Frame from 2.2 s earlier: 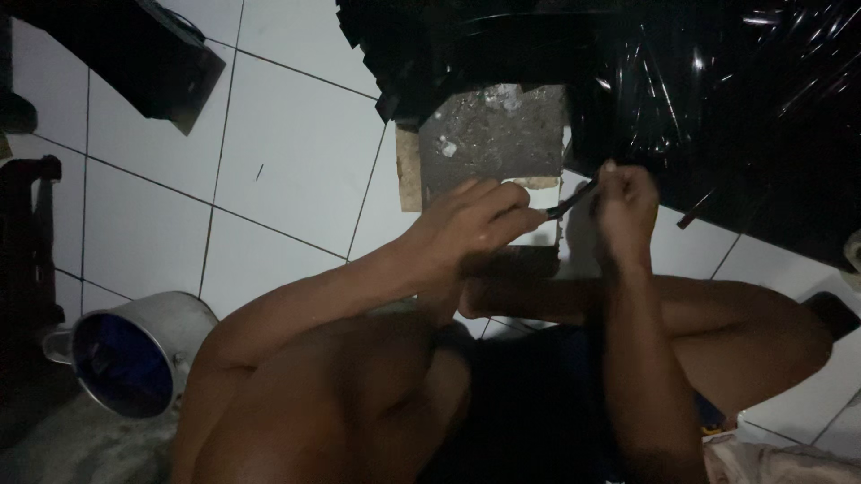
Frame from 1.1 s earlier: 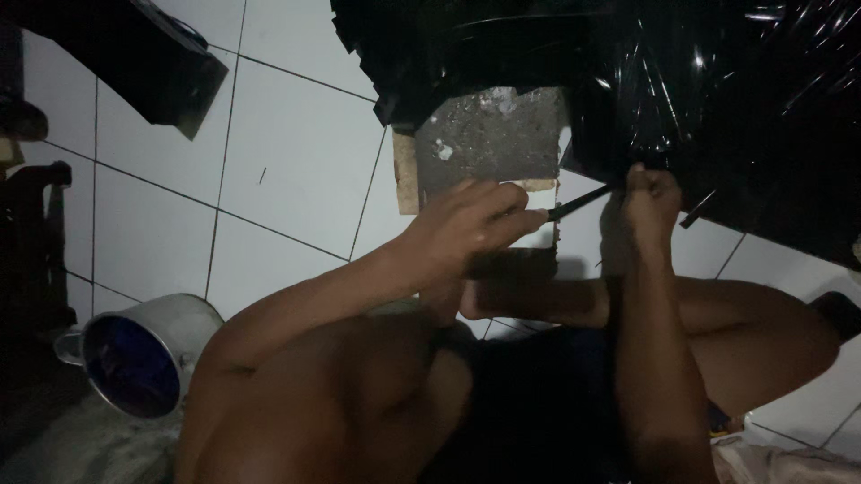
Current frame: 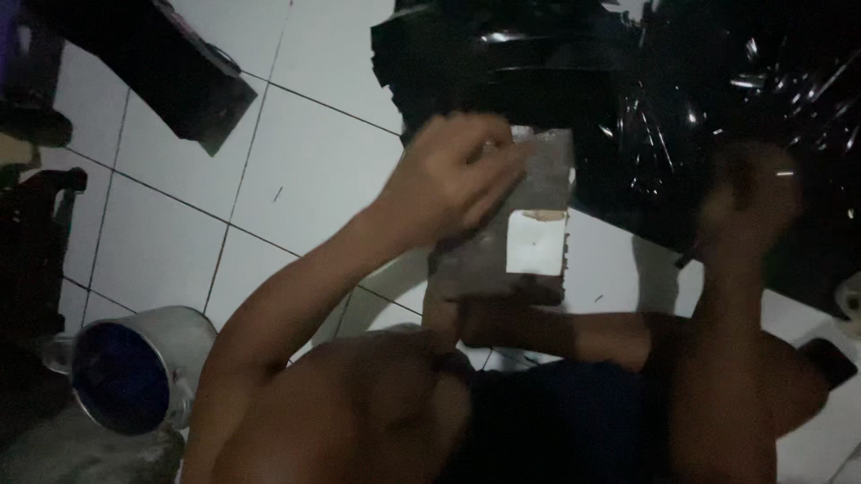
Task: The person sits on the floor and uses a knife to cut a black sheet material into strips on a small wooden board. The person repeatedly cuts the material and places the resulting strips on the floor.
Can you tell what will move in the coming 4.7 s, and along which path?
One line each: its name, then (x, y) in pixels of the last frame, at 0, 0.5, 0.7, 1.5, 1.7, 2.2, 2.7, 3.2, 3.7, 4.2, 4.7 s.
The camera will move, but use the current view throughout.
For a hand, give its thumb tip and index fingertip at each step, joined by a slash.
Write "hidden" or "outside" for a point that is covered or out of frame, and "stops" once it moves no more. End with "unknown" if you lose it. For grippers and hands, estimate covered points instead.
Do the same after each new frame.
black plastic strip: hidden hidden hidden (534, 259) (537, 254) (515, 234) (529, 238) (533, 240) (538, 240) (538, 239) (545, 234)
left hand: (511, 176)/(520, 153) (462, 44)/(453, 2) (444, 32)/(440, 10) (496, 266)/(497, 258) (490, 252)/(482, 241) (494, 245)/(503, 208) (516, 254)/(528, 225) (520, 242)/(526, 232) (514, 237)/(529, 231) (510, 242)/(523, 235) (524, 250)/(532, 240)
right hand: (725, 174)/(732, 152) (651, 229)/(660, 215) (647, 238)/(652, 227) (530, 306)/(578, 254) (549, 269)/(574, 243) (543, 244)/(555, 225) (560, 245)/(554, 227) (557, 249)/(552, 229) (562, 279)/(557, 238) (573, 253)/(553, 231) (572, 217)/(566, 231)

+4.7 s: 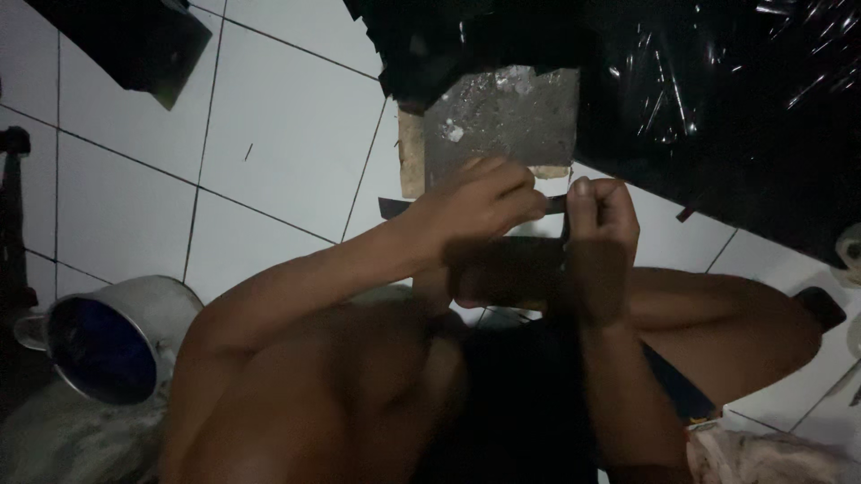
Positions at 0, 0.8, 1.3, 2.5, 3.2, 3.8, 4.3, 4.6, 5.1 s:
black plastic strip: (552, 204) (565, 205) (574, 205) hidden hidden hidden hidden hidden hidden
black plastic strip: hidden hidden hidden hidden (516, 187) (415, 185) (417, 189) (420, 189) (413, 198)
left hand: (529, 223)/(537, 212) (517, 219)/(539, 209) (521, 223)/(545, 211) (570, 246)/(589, 217) (443, 219)/(486, 174) (529, 223)/(542, 188) (531, 226)/(537, 204) (522, 225)/(535, 212) (527, 225)/(540, 212)
right hand: (581, 185)/(574, 201) (622, 171)/(612, 187) (638, 174)/(628, 187) (711, 180)/(699, 191) (585, 215)/(594, 194) (568, 217)/(574, 204) (564, 225)/(562, 203) (542, 267)/(562, 213) (589, 209)/(587, 194)

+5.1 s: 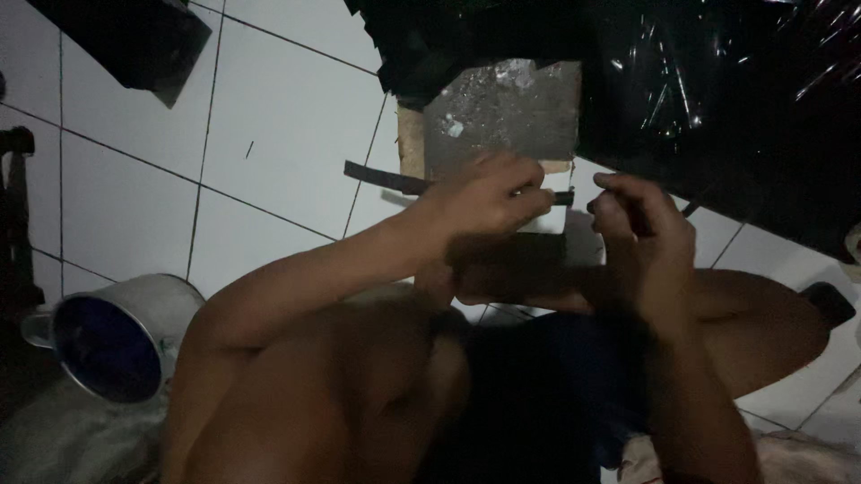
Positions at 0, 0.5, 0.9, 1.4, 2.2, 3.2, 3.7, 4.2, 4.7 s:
black plastic strip: (420, 187) (412, 191) (555, 197) (562, 198) (571, 195) (623, 171) hidden hidden hidden
left hand: (537, 214)/(550, 202) (505, 222)/(541, 199) (510, 214)/(539, 198) (517, 213)/(542, 202) (528, 210)/(544, 201) (559, 220)/(583, 196) (542, 156)/(543, 134) outside outside
right hand: (600, 198)/(598, 184) (594, 173)/(586, 189) (604, 170)/(593, 186) (613, 167)/(603, 183) (629, 154)/(623, 166) (685, 175)/(665, 187) (707, 168)/(705, 164) (705, 136)/(727, 128) (677, 152)/(685, 147)

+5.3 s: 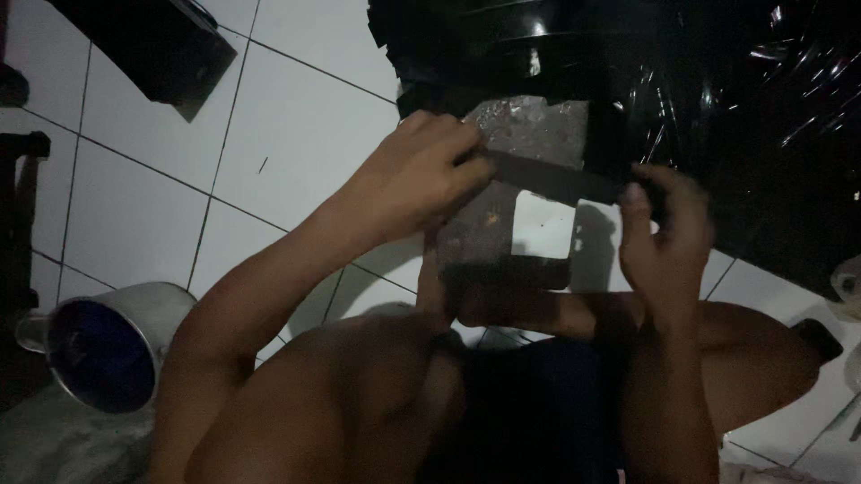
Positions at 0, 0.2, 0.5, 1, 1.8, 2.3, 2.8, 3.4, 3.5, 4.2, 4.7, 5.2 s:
black plastic strip: (531, 175) (529, 179) (536, 174) (537, 133) (540, 213) (547, 227) (551, 231) (555, 230) (553, 229) (560, 230) (587, 234) (582, 226)
left hand: (470, 185)/(482, 167) (508, 199)/(515, 163) (522, 188)/(534, 148) (452, 158)/(460, 133) (497, 228)/(530, 194) (526, 239)/(538, 218) (516, 255)/(537, 231) (525, 254)/(548, 227) (501, 276)/(536, 232) (502, 301)/(538, 238) (513, 258)/(552, 237) (543, 234)/(565, 227)
right hand: (629, 191)/(638, 172) (593, 200)/(604, 169) (601, 177)/(602, 163) (630, 138)/(624, 118) (581, 227)/(581, 197) (570, 239)/(570, 218) (565, 270)/(567, 231) (577, 213)/(574, 225) (582, 212)/(577, 226) (610, 204)/(599, 222) (631, 204)/(627, 217) (636, 201)/(626, 212)

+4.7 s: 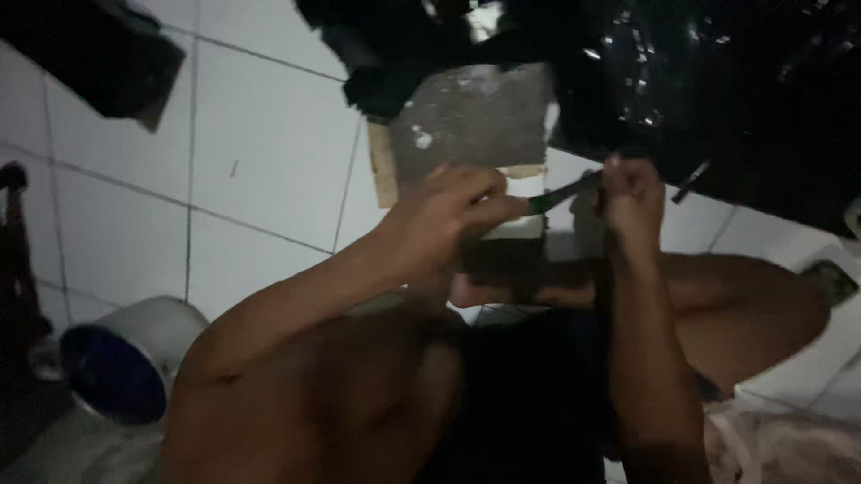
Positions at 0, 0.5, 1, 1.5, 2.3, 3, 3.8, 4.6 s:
black plastic strip: (558, 195) (552, 186) (557, 182) (606, 184) hidden hidden hidden hidden
black plastic strip: hidden hidden hidden hidden hidden (450, 191) (385, 193) (386, 205)
left hand: (479, 239)/(514, 210) (504, 208)/(525, 198) (514, 217)/(528, 199) (490, 211)/(522, 195) (454, 207)/(476, 176) (483, 224)/(491, 184) (501, 220)/(502, 207) (512, 211)/(512, 201)
right hand: (604, 152)/(602, 166) (610, 146)/(601, 159) (616, 150)/(606, 164) (735, 158)/(722, 168) (485, 321)/(489, 294) (549, 196)/(544, 177) (551, 200)/(536, 187) (553, 177)/(551, 182)

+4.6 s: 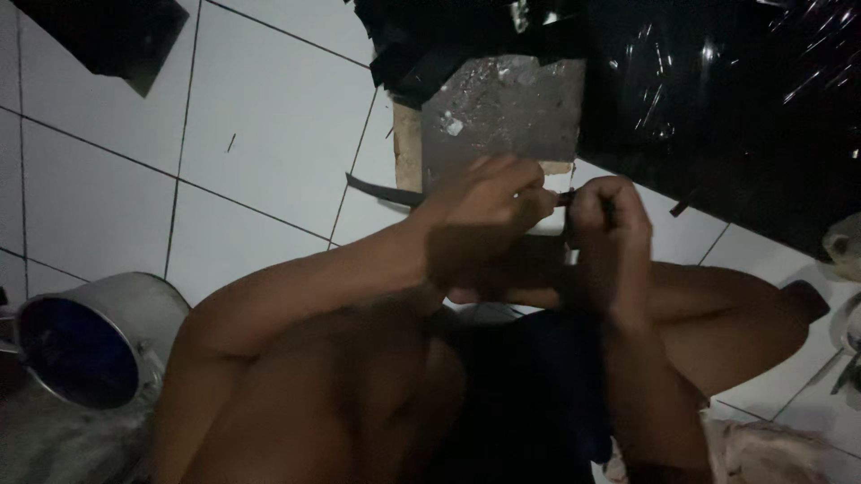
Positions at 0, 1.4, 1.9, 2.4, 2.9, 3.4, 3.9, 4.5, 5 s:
black plastic strip: (414, 199) (559, 204) (564, 205) (571, 201) (581, 194) (595, 190) hidden hidden hidden
left hand: (545, 223)/(542, 213) (517, 225)/(534, 210) (516, 226)/(538, 208) (517, 221)/(537, 207) (523, 221)/(547, 209) (526, 247)/(557, 207) (530, 220)/(557, 193) (504, 61)/outside (455, 180)/(489, 151)
right hand: (584, 196)/(580, 200) (603, 163)/(597, 181) (615, 156)/(608, 170) (625, 151)/(617, 165) (636, 148)/(627, 164) (655, 156)/(641, 174) (777, 163)/(784, 165) (705, 147)/(707, 137) (645, 169)/(649, 155)

